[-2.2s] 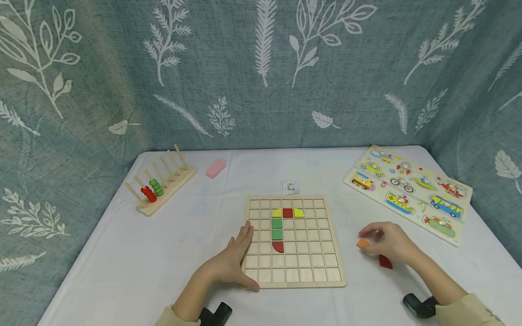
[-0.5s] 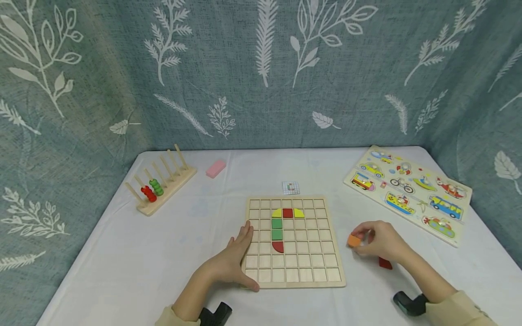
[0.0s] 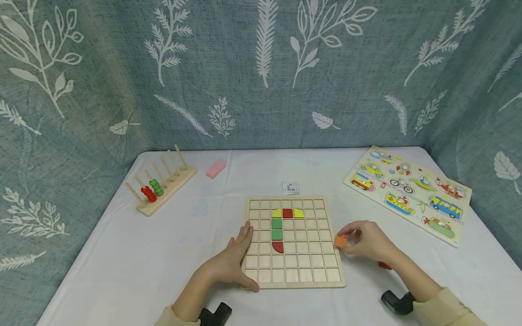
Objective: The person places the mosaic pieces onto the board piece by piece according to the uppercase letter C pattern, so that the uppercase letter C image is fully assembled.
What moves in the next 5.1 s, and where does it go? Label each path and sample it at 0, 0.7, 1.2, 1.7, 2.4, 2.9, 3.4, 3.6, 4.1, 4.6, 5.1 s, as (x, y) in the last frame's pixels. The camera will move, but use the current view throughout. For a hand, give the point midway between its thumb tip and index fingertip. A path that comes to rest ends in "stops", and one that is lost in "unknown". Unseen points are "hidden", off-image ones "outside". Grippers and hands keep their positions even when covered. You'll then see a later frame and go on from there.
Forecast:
orange square mosaic piece: (341, 242) (315, 245) (303, 245) (291, 246) stops
right hand: (327, 241) (303, 244) (291, 245) (281, 246) (279, 246) (279, 247) (288, 244) (293, 242) (315, 238) (340, 242) (352, 248)

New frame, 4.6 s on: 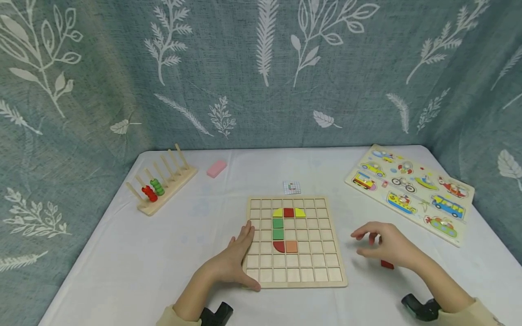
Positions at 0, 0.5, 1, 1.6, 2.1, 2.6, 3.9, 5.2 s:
red quarter-circle mosaic piece: (387, 264) (387, 264) (387, 264) (386, 262) (390, 263) (392, 266) (393, 268) (356, 244)
right hand: (341, 242) (353, 247) (366, 250) (365, 258) (366, 259) (369, 263) (376, 265) (342, 243)

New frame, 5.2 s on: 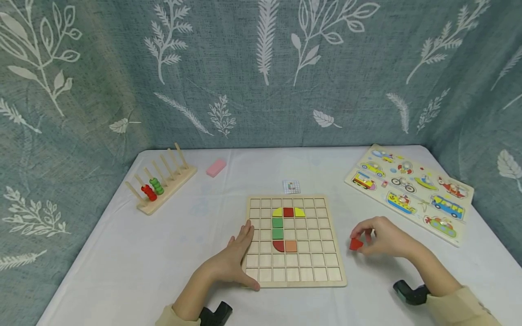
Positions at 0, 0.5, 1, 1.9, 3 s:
red quarter-circle mosaic piece: (356, 244) (336, 244) (319, 243) (304, 245) (303, 245)
right hand: (342, 243) (324, 242) (308, 243) (292, 244) (291, 244)

